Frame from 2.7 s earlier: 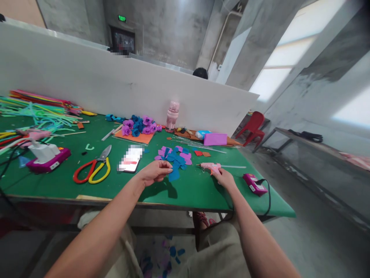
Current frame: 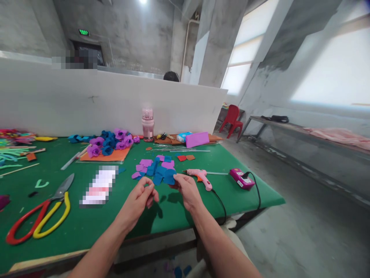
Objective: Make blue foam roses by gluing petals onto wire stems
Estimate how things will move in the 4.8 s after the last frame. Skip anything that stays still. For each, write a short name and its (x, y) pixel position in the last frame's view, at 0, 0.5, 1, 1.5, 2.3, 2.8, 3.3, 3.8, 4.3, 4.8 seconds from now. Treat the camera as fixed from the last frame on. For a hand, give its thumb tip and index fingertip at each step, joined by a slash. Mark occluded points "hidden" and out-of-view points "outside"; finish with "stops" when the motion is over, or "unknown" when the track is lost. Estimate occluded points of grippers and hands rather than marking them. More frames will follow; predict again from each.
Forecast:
left hand: (157, 184)/(155, 189) (162, 190)/(159, 195) (164, 192)/(163, 196) (164, 192)/(163, 195) (164, 192)/(162, 196) (164, 194)/(162, 197) (165, 194)/(163, 197) (164, 193)/(162, 195) (164, 193)/(163, 195) (153, 183)/(155, 184)
right hand: (173, 175)/(172, 181) (172, 175)/(172, 182) (172, 175)/(170, 182) (171, 176)/(169, 183) (171, 176)/(170, 182) (170, 177)/(168, 179) (169, 178)/(166, 178) (166, 183)/(163, 180) (160, 186)/(161, 179) (159, 187)/(161, 179)

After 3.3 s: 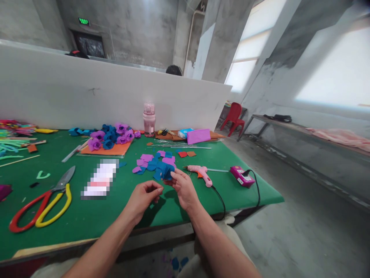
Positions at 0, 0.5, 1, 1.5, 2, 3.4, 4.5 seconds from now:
blue foam petal on wire stem: (167, 171) (166, 171) (165, 172) (163, 173) (157, 177) stops
left hand: (166, 188)/(163, 191) (165, 187)/(163, 190) (165, 187)/(163, 189) (154, 178)/(156, 179) (150, 177)/(152, 172) (156, 182)/(155, 174) (155, 181)/(152, 173)
right hand: (170, 173)/(167, 173) (167, 178)/(164, 174) (161, 181)/(161, 174) (159, 182)/(161, 174) (154, 188)/(156, 180) (156, 187)/(159, 177) (155, 186)/(159, 181)

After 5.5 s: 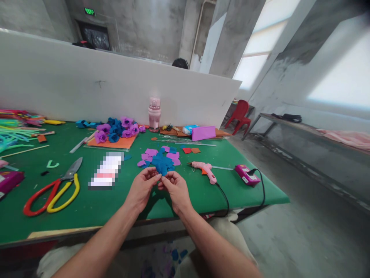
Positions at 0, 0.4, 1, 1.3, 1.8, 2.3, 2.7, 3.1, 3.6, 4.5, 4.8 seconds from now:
left hand: (163, 175)/(158, 170) (163, 175)/(160, 176) (162, 174)/(159, 174) (162, 174)/(159, 175) (162, 174)/(156, 176) (162, 175)/(158, 175) (163, 177)/(161, 175) (162, 177)/(161, 175) (162, 175)/(158, 178) (163, 178)/(162, 181) (162, 178)/(162, 179)

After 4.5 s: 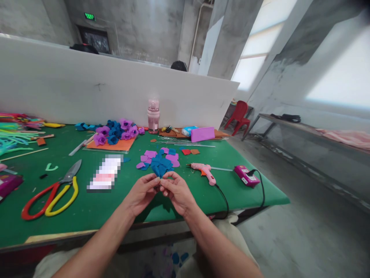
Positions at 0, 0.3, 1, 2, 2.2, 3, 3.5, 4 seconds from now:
blue foam petal on wire stem: (160, 172) (158, 172) (152, 173) (150, 168) (153, 170) (154, 168) (155, 166) (160, 165)
left hand: (162, 179)/(160, 183) (160, 179)/(160, 181) (159, 178)/(156, 175) (158, 173)/(148, 175) (159, 176)/(154, 171) (159, 177)/(157, 181) (159, 177)/(156, 175) (164, 177)/(160, 175)
right hand: (161, 181)/(165, 178) (160, 182)/(162, 179) (160, 179)/(161, 180) (153, 186)/(153, 188) (155, 185)/(155, 187) (155, 186)/(155, 187) (216, 160)/(213, 164) (205, 168)/(206, 173)

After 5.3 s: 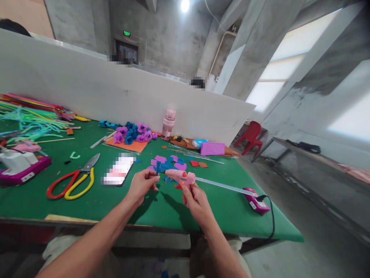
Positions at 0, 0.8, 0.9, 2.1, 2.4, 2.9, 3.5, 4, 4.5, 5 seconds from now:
right hand: (183, 187)/(177, 186) (181, 187)/(177, 192) stops

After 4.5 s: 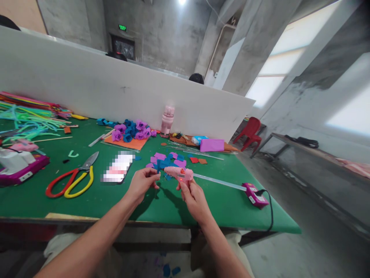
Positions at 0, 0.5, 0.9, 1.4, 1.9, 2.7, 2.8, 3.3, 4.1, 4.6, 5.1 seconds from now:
pink hot glue gun: (182, 175) (182, 174) (182, 175) (181, 175) (182, 175) (197, 170) (201, 170) (208, 174) stops
blue foam petal on wire stem: (160, 167) (159, 167) (159, 167) (159, 167) (159, 167) (160, 167) (160, 167) (162, 171) (167, 168) (171, 167) (172, 167)
left hand: (163, 175)/(160, 175) (163, 175)/(160, 175) (163, 175)/(160, 175) (163, 175)/(159, 175) (163, 175)/(159, 175) (163, 174)/(161, 176) (163, 175)/(162, 176) (165, 176)/(162, 179) (170, 175)/(167, 177) (175, 178)/(173, 178) (175, 177)/(172, 177)
right hand: (182, 183)/(178, 190) (182, 183)/(179, 189) (182, 183)/(179, 190) (182, 184)/(179, 191) (183, 183)/(179, 191) (198, 177)/(199, 179) (200, 176)/(202, 179) (205, 177)/(206, 180) (188, 175)/(183, 173) (178, 177)/(173, 173) (177, 178)/(173, 172)

